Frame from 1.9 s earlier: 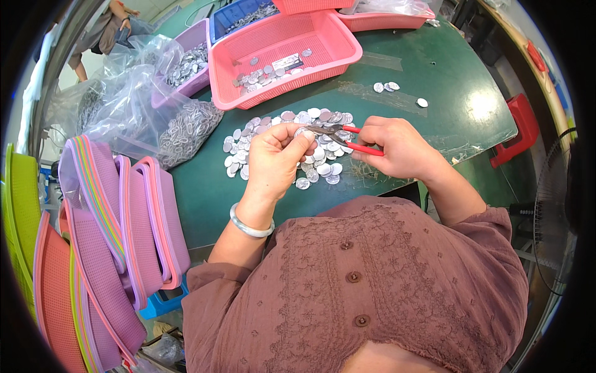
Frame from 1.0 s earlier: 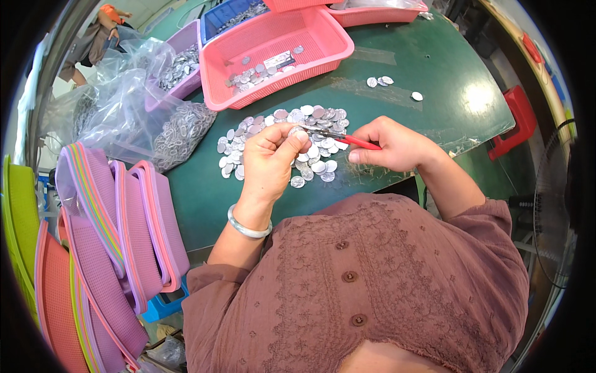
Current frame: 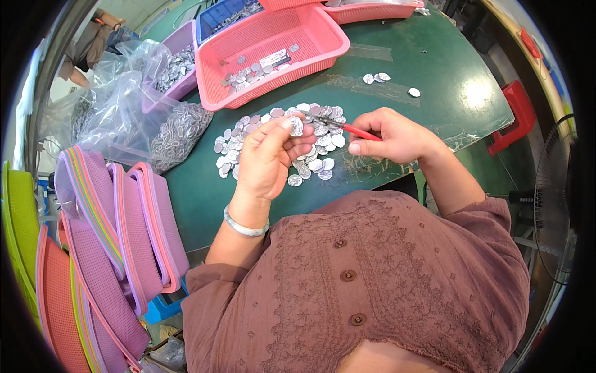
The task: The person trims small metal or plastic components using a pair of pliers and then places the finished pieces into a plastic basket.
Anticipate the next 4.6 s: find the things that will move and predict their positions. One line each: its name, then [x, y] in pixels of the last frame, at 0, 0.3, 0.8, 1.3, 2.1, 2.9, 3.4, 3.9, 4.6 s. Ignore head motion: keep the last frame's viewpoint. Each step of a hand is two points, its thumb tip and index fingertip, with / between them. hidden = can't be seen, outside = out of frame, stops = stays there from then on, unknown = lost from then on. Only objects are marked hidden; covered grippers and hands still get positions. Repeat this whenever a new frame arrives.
red-handled pliers: [345, 127] [351, 120] [364, 113] [369, 111] [360, 128] [354, 132] [355, 128] [383, 109] [388, 109]
silver oval medallion: [294, 126] [292, 122] hidden hidden [294, 139] [299, 140] [294, 139] [298, 139] [299, 148]
left hand: [284, 121]/[299, 119] [268, 115]/[292, 114] [295, 122]/[298, 123] [314, 133]/[313, 128] [294, 117]/[301, 117] [299, 133]/[309, 114] [288, 125]/[304, 116] [286, 119]/[309, 115] [300, 133]/[312, 124]
right hand: [351, 153]/[365, 149] [357, 146]/[366, 144] [368, 135]/[376, 139] [370, 132]/[376, 137] [361, 152]/[376, 148] [361, 158]/[375, 148] [363, 153]/[375, 143] [386, 129]/[395, 113] [344, 140]/[339, 121]

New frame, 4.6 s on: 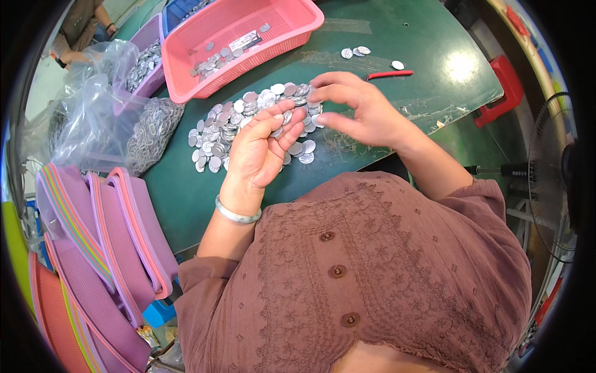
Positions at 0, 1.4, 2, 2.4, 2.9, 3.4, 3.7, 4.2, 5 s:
red-handled pliers: [374, 82] [374, 82] [374, 82] [374, 82] [371, 95] [376, 92] [377, 95] [375, 97] [315, 125]
silver oval medallion: [277, 131] [267, 129] hidden hidden hidden [264, 143] [266, 144] hidden hidden
silver oval medallion: [286, 117] [273, 124] hidden hidden hidden hidden hidden hidden hidden
silver oval medallion: hidden hidden [299, 107] [288, 110] [281, 115] [275, 117] [278, 117] [276, 121] [270, 123]
left hand: [276, 116]/[289, 105] [271, 108]/[280, 102] [285, 111]/[292, 102] [284, 108]/[294, 101] [276, 114]/[290, 108] [260, 115]/[283, 110] [261, 115]/[285, 111] [275, 120]/[282, 117] [270, 124]/[275, 115]
right hand: [325, 119]/[318, 99] [327, 97]/[324, 94] [307, 104]/[306, 104] [305, 112]/[303, 107] [377, 116]/[375, 79] [386, 122]/[389, 85] [391, 111]/[390, 91] [380, 112]/[373, 96] [328, 138]/[333, 127]

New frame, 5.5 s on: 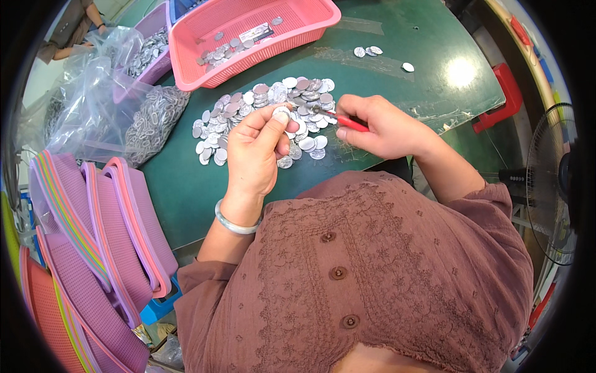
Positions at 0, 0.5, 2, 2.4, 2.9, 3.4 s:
red-handled pliers: [339, 118] [349, 103] [364, 90] [358, 102] [346, 115] [345, 118]
silver oval medallion: [281, 115] [260, 124] hidden hidden hidden hidden
silver oval medallion: hidden hidden [303, 106] [280, 97] [291, 110] [296, 115]
left hand: [283, 115]/[288, 107] [227, 104]/[272, 109] [299, 101]/[303, 97] [293, 96]/[294, 89] [303, 109]/[309, 113] [305, 118]/[314, 120]
right hand: [342, 133]/[350, 124] [350, 121]/[362, 117] [357, 110]/[364, 110] [353, 122]/[363, 115] [348, 136]/[354, 121] [347, 137]/[353, 123]

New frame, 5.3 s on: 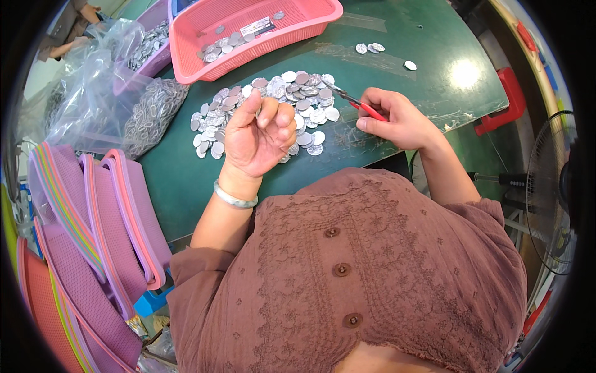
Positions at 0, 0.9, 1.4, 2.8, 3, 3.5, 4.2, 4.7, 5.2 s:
red-handled pliers: [359, 105] [366, 93] [366, 94] [363, 92] [365, 91] [370, 89] [362, 87] [366, 83] [369, 84]
silver oval medallion: hidden hidden hidden [265, 6] outside outside hidden hidden hidden
left hand: [241, 88]/[263, 117] [293, 54]/[295, 43] [312, 85]/[310, 84] [257, 6]/[263, 2] outside outside outside [311, 89]/[306, 79] [305, 67]/[310, 77]
right hand: [360, 125]/[370, 120] [364, 112]/[373, 113] [363, 113]/[372, 113] [360, 110]/[371, 112] [362, 108]/[372, 110] [365, 103]/[370, 105] [361, 101]/[362, 102] [367, 100]/[370, 103] [368, 100]/[370, 102]

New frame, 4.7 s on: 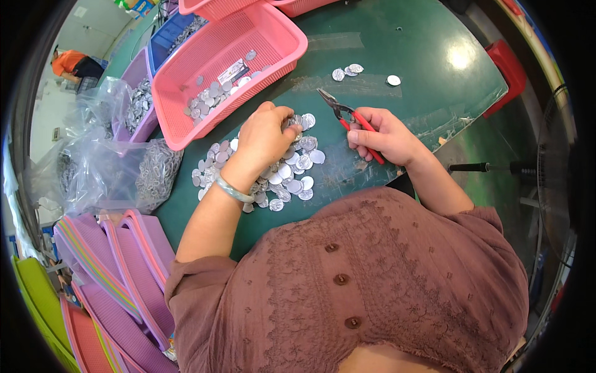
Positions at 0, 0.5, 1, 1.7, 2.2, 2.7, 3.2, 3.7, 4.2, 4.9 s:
red-handled pliers: [347, 116] [350, 117] [350, 118] [345, 124] [346, 141] [345, 142] [345, 144] [354, 120] stops
silver oval medallion: hidden [290, 122] [299, 123] [300, 126] [297, 131] [296, 135] [296, 137] [285, 125] [275, 143] hidden
left hand: [296, 129]/[290, 119] [284, 110]/[292, 118] [285, 122]/[291, 118] [293, 128]/[297, 120] [293, 131]/[290, 125] [294, 133]/[288, 127] [294, 136]/[291, 130] [265, 128]/[278, 122] [242, 124]/[290, 114] [171, 67]/[189, 59]
right hand: [350, 136]/[355, 136] [351, 135]/[355, 134] [349, 135]/[353, 136] [345, 145]/[353, 144] [346, 159]/[362, 152] [345, 160]/[361, 152] [346, 163]/[360, 158] [353, 142]/[368, 141] [353, 141]/[366, 140] [351, 137]/[366, 138]

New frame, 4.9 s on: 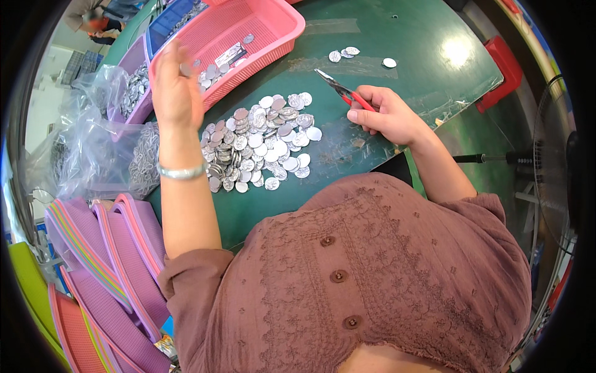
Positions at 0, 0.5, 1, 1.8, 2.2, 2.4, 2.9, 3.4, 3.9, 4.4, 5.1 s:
red-handled pliers: [349, 95] [350, 97] [346, 105] [343, 112] [345, 114] [345, 114] [355, 100] [355, 98] [355, 97] [355, 94] [353, 99]
silver oval medallion: hidden hidden [289, 94] [297, 105] [297, 108] [298, 108] [295, 100] [295, 119] [281, 117] hidden hidden
left hand: [171, 44]/[188, 39] [286, 102]/[289, 92] [289, 97]/[289, 90] [297, 109]/[297, 100] [297, 111]/[298, 99] [298, 112]/[298, 99] [283, 105]/[293, 95] [271, 115]/[305, 88] [248, 85]/[301, 84] [283, 82]/[283, 70] [291, 104]/[293, 100]
right hand: [348, 114]/[363, 116] [349, 116]/[364, 117] [347, 126]/[360, 123] [347, 133]/[363, 124] [347, 132]/[360, 127] [347, 133]/[360, 129] [356, 121]/[370, 120] [356, 117]/[369, 118] [356, 117]/[368, 118] [355, 114]/[366, 114] [354, 120]/[368, 119]

